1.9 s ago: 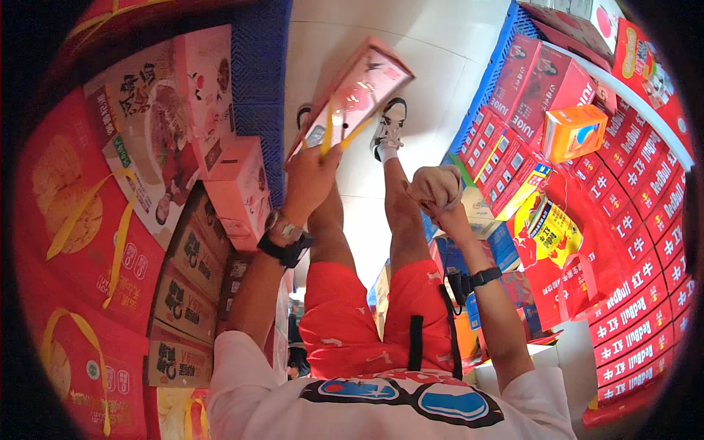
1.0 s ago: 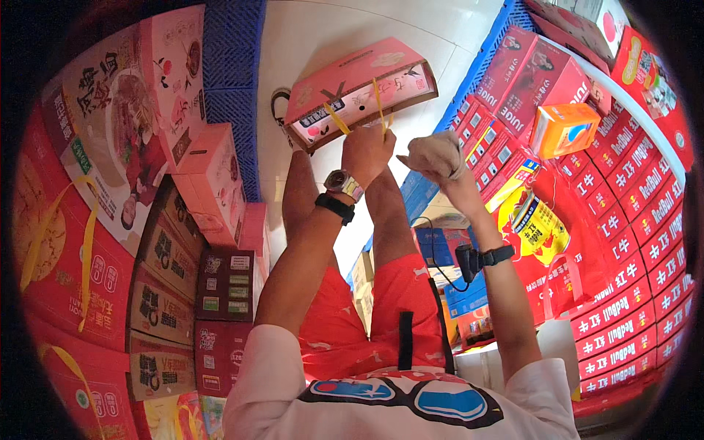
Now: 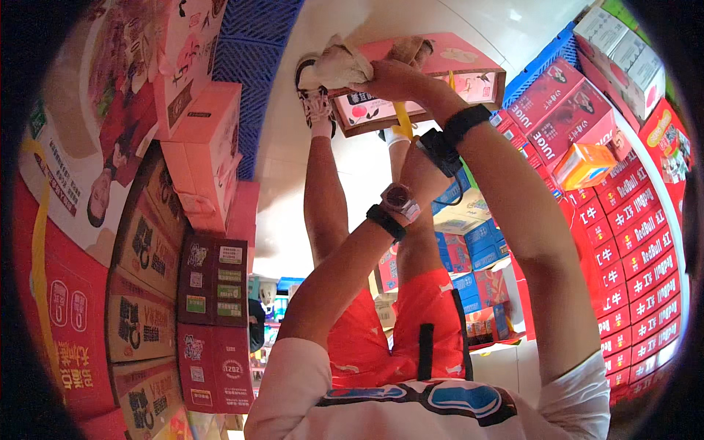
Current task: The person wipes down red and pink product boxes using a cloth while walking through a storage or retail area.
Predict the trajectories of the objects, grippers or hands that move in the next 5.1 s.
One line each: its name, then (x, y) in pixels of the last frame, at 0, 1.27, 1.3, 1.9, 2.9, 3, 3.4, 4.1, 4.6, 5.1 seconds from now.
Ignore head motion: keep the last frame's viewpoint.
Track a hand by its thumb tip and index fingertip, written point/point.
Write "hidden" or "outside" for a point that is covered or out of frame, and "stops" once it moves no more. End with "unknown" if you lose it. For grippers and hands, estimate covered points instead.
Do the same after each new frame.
pink gift box with yellow handles: (416, 84) (389, 87) (399, 84) (404, 88) (411, 93) (410, 94) (415, 101) (412, 95) (434, 88) (417, 93)
beige wiping cloth: (347, 64) (425, 38) (446, 38) (434, 48) (444, 67) (444, 67) (391, 92) (477, 77) (370, 62) (504, 89)
left hand: (454, 160)/(456, 150) (415, 149)/(420, 135) (415, 149)/(419, 133) (329, 69)/(324, 79) (362, 154)/(350, 110) (360, 151)/(349, 110) (374, 162)/(362, 123) (371, 156)/(365, 123) (380, 135)/(373, 115) (358, 126)/(360, 126)
right hand: (347, 87)/(358, 79) (420, 59)/(429, 56) (429, 59)/(437, 56) (427, 68)/(434, 65) (431, 89)/(435, 77) (430, 89)/(435, 76) (376, 118)/(379, 106) (456, 91)/(464, 77) (366, 79)/(359, 69) (497, 86)/(491, 104)

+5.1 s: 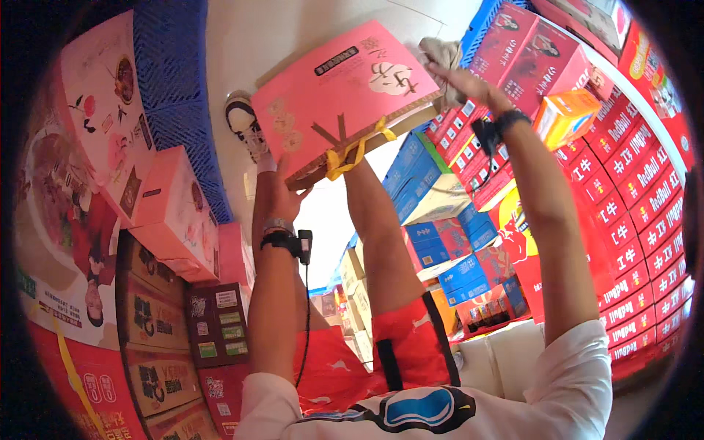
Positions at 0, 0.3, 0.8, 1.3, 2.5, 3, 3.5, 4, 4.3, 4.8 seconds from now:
pink gift box with yellow handles: (343, 101) (366, 95) (360, 85) (389, 89) (456, 99) (462, 82) (392, 88) (351, 103) (366, 119) (351, 122)
beige wiping cloth: (443, 64) (472, 86) (453, 46) (458, 58) (490, 97) (525, 53) (446, 37) (426, 104) (403, 169) (401, 121)
left hand: (287, 159)/(295, 154) (297, 144)/(306, 142) (245, 117)/(252, 121) (382, 124)/(377, 96) (441, 140)/(424, 162) (433, 140)/(424, 155) (361, 182)/(365, 205) (310, 214)/(294, 200) (360, 147)/(329, 107) (354, 137)/(335, 111)
right hand: (430, 64)/(434, 85) (461, 87)/(450, 95) (442, 53)/(430, 55) (448, 65)/(431, 67) (500, 92)/(483, 86) (517, 66)/(512, 51) (433, 57)/(445, 33) (398, 146)/(403, 113) (382, 216)/(383, 178) (383, 156)/(389, 127)

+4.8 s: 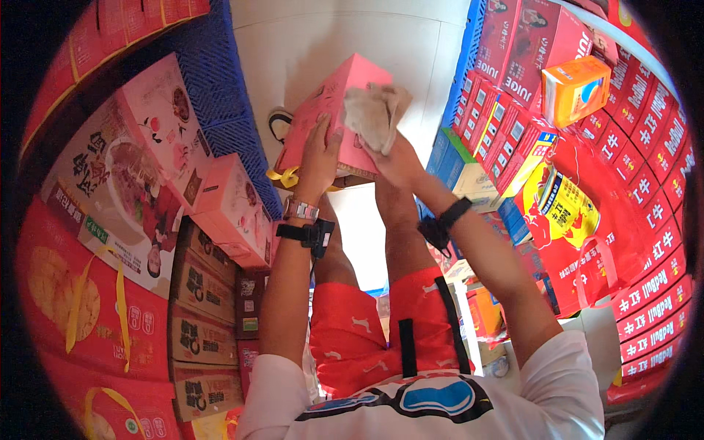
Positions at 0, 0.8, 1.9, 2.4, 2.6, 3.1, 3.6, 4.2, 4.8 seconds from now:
pink gift box with yellow handles: (339, 121) (358, 115) (365, 106) (354, 104) (356, 104) (353, 102) (359, 100) (356, 93) (320, 111)
beige wiping cloth: (375, 114) (399, 93) (421, 68) (417, 51) (418, 51) (415, 44) (414, 40) (440, 76) (408, 56)
left hand: (339, 131)/(328, 116) (358, 125)/(347, 112) (333, 148)/(318, 139) (375, 135)/(356, 114) (378, 146)/(363, 124) (381, 140)/(376, 120) (369, 139)/(359, 155) (347, 139)/(347, 159) (300, 150)/(295, 169)
right hand: (362, 142)/(369, 120) (383, 116)/(401, 86) (407, 78)/(408, 85) (403, 56)/(403, 65) (406, 57)/(407, 66) (401, 50)/(402, 60) (400, 48)/(403, 58) (434, 72)/(430, 75) (393, 64)/(393, 76)

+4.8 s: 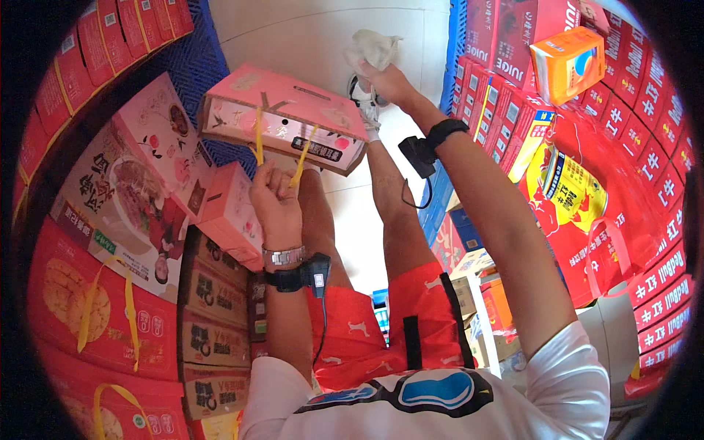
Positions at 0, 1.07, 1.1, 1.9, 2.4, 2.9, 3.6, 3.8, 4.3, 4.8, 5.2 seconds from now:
pink gift box with yellow handles: (284, 119) (258, 130) (260, 129) (271, 134) (265, 127) (267, 125) (278, 115) (272, 114) (280, 104) (275, 108) (251, 107)
beige wiping cloth: (373, 51) (302, 125) (301, 128) (255, 91) (261, 95) (292, 117) (342, 86) (332, 59) (388, 67) (394, 28) (346, 29)
left hand: (270, 159)/(267, 177) (260, 191)/(263, 207) (261, 195)/(263, 210) (274, 186)/(277, 199) (266, 185)/(270, 200) (269, 178)/(272, 192) (272, 170)/(273, 187) (263, 174)/(263, 192) (272, 147)/(281, 172) (288, 157)/(280, 171) (288, 155)/(280, 136)
right hand: (357, 60)/(363, 72) (307, 155)/(302, 140) (304, 159)/(298, 145) (252, 94)/(237, 84) (266, 114)/(253, 100) (301, 142)/(294, 105) (340, 108)/(334, 85) (321, 73)/(315, 63) (375, 78)/(378, 81) (386, 37)/(402, 51) (334, 42)/(371, 66)

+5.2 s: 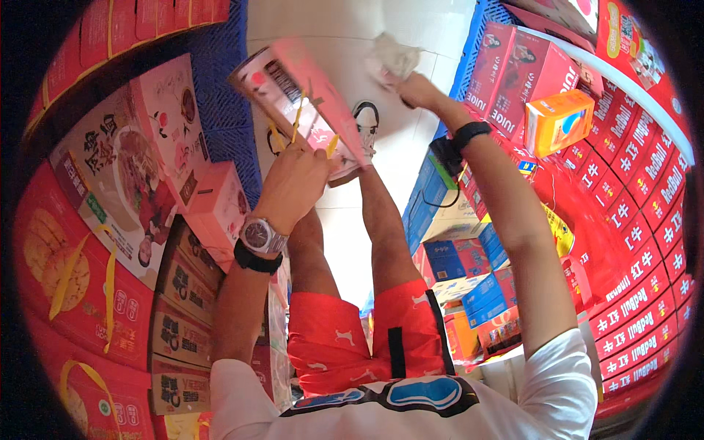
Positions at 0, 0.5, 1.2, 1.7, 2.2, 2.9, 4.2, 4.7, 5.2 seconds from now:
pink gift box with yellow handles: (301, 108) (318, 112) (292, 119) (290, 130) (289, 131) (280, 131) (276, 136) (279, 141) (282, 141)
beige wiping cloth: (392, 60) (386, 44) (317, 110) (320, 137) (286, 73) (266, 77) (302, 174) (284, 61) (334, 104)
left hand: (324, 160)/(320, 141) (323, 185)/(320, 186) (281, 152)/(274, 142) (295, 158)/(277, 141) (286, 168)/(270, 148) (272, 164)/(261, 145) (273, 176)/(259, 154) (276, 175)/(259, 154) (280, 175)/(264, 152)
right hand: (380, 69)/(402, 99) (376, 52)/(378, 53) (313, 147)/(309, 122) (314, 178)/(316, 142) (280, 110)/(277, 90) (255, 106)/(257, 83) (301, 210)/(295, 180) (275, 77)/(278, 70) (315, 90)/(316, 96)

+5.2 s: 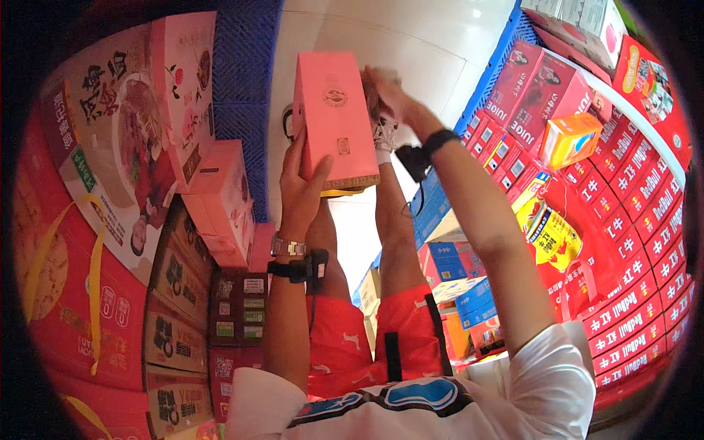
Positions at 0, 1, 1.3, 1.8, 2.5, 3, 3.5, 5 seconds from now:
pink gift box with yellow handles: (336, 119) (322, 105) (330, 100) (343, 96) (337, 76) (320, 73) (313, 82) (207, 74)
beige wiping cloth: (380, 90) (382, 77) (388, 102) (392, 95) (390, 70) (369, 70) (367, 75) (369, 133)
left hand: (331, 157)/(308, 130) (319, 126)/(294, 103) (317, 77)/(307, 63) (343, 30)/(345, 35) outside/(335, 5) (325, 87)/(312, 59) (303, 82)/(299, 71) (206, 104)/(220, 118)
right hand: (365, 72)/(357, 79) (359, 95)/(349, 91) (375, 104)/(363, 102) (377, 95)/(362, 97) (373, 71)/(366, 86) (341, 84)/(340, 82) (347, 80)/(346, 79) (365, 141)/(376, 137)

